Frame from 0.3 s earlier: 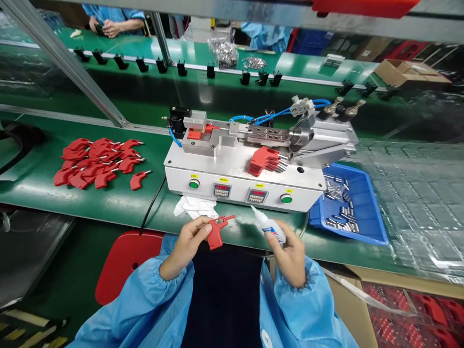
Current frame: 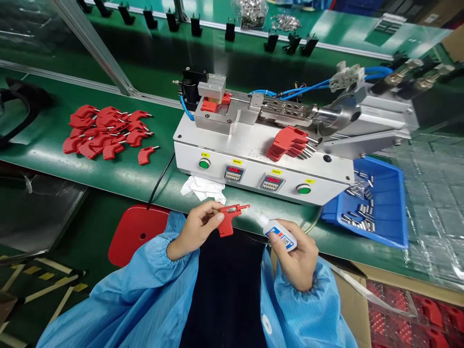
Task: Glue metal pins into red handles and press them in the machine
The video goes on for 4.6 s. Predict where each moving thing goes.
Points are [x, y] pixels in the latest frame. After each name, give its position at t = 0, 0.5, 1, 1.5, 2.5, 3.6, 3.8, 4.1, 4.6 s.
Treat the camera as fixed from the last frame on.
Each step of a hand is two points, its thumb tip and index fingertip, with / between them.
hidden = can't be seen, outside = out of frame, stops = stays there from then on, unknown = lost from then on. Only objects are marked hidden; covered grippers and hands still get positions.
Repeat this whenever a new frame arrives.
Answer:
small white glue bottle: [278, 233] [279, 234] [277, 233] [278, 229] [280, 230] [264, 216] [271, 221] stops
red plastic handle: [228, 218] [227, 218] [227, 218] [228, 218] [228, 217] [215, 215] [206, 211] [201, 207] [182, 208]
left hand: [226, 211]/[228, 211] [225, 211]/[228, 213] [225, 212]/[227, 214] [224, 212]/[228, 209] [224, 214]/[228, 211] [215, 206]/[217, 202] [207, 206]/[207, 196] [209, 209]/[205, 195] [191, 210]/[187, 196]
right hand: [269, 227]/[267, 225] [268, 227]/[266, 224] [267, 227]/[265, 225] [273, 222]/[266, 225] [271, 224]/[264, 225] [257, 221]/[259, 215] [280, 227]/[280, 213] [354, 198]/[347, 196] [354, 199]/[353, 196]

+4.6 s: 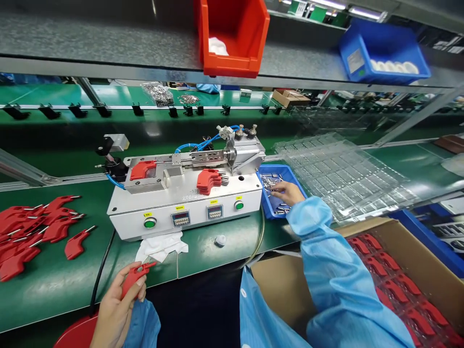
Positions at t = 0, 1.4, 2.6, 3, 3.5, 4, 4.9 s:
red plastic handle: [142, 169] [141, 160] [231, 224] [234, 210] [202, 171] stops
red plastic handle: [134, 278] [103, 235] [139, 167] stops
left hand: [145, 274]/[139, 261] [107, 232]/[106, 220] [150, 223]/[149, 219] [150, 219]/[147, 217] [139, 258]/[139, 252] [186, 210]/[173, 186] [207, 201]/[193, 167]
right hand: [269, 191]/[268, 190] [154, 157]/[149, 158] [240, 220]/[236, 219] [240, 208]/[237, 205] [214, 172]/[211, 165] [254, 239]/[250, 240] unknown

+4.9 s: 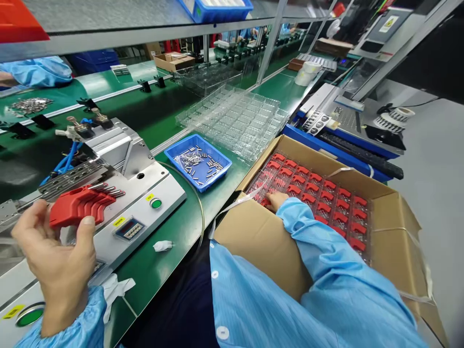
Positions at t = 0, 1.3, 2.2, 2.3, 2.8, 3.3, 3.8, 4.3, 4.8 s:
small white glue bottle: [163, 246] [153, 238] [140, 260] [141, 255] [159, 241] [142, 244] stops
red plastic handle: hidden [106, 299] [106, 300] [104, 301] [118, 304] [117, 303] [110, 307] [104, 300] outside
small metal pin: hidden hidden hidden hidden hidden hidden hidden [163, 168] [27, 171]
left hand: [99, 221]/[37, 197] [105, 300]/[110, 297] [105, 301]/[109, 297] [101, 302]/[108, 298] [112, 306]/[115, 302] [113, 307]/[114, 304] [105, 314]/[109, 305] [95, 305]/[103, 294] outside

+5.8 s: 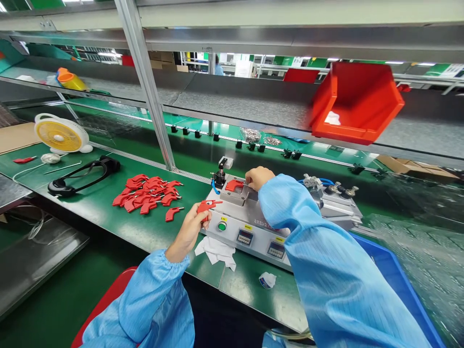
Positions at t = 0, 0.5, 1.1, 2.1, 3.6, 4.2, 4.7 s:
red plastic handle: [233, 185] [232, 185] [246, 185] [324, 216] [280, 211] stops
red plastic handle: [205, 208] [201, 204] [212, 190] [237, 185] [229, 188] stops
left hand: [211, 212]/[205, 209] [211, 203]/[201, 197] [212, 187]/[208, 184] [236, 189]/[235, 195] unknown
right hand: [252, 184]/[246, 182] [240, 186]/[235, 183] [254, 185]/[253, 186] [327, 218]/[321, 217] [298, 281]/[299, 272] unknown

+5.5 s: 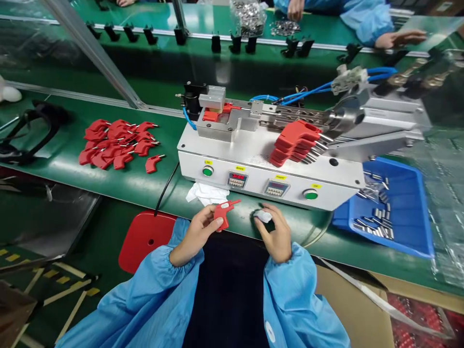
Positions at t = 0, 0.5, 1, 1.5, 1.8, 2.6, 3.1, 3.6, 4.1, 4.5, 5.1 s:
small white glue bottle: [262, 217] [259, 227] [259, 223] [255, 228] [252, 228] [254, 226] [258, 221] [259, 218] [265, 224] stops
red plastic handle: [223, 214] [224, 216] [224, 215] [221, 216] [221, 215] [220, 215] [221, 215] [217, 218] [211, 217] [207, 216] [206, 214]
left hand: [224, 215]/[224, 211] [225, 218]/[225, 214] [224, 220]/[224, 213] [223, 218]/[222, 216] [223, 218]/[221, 216] [221, 217]/[221, 213] [220, 219]/[220, 214] [217, 221]/[216, 215] [213, 221]/[208, 215] [210, 220]/[204, 211] [207, 217]/[204, 210]
right hand: [256, 218]/[259, 211] [252, 225]/[252, 228] [261, 215]/[254, 231] [252, 224]/[253, 214] [252, 222]/[253, 213] [250, 225]/[252, 214] [258, 220]/[253, 230] [254, 221]/[256, 215] [322, 231]/[319, 218] [374, 219]/[377, 217] [352, 220]/[347, 215]

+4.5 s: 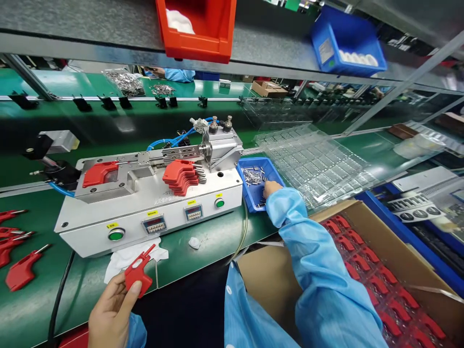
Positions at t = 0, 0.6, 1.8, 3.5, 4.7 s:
red plastic handle: [99, 173] [99, 173] [99, 173] [81, 152] [173, 155]
red plastic handle: [138, 275] [135, 274] [129, 263] [122, 269] [114, 161]
left hand: [140, 277]/[134, 270] [135, 277]/[133, 270] [119, 268]/[122, 246] [119, 261]/[121, 250] [106, 168]/[115, 162]
right hand: [263, 190]/[264, 187] [254, 197]/[251, 195] [130, 134]/[121, 137] [102, 142]/[96, 139] [189, 151]/[187, 150]

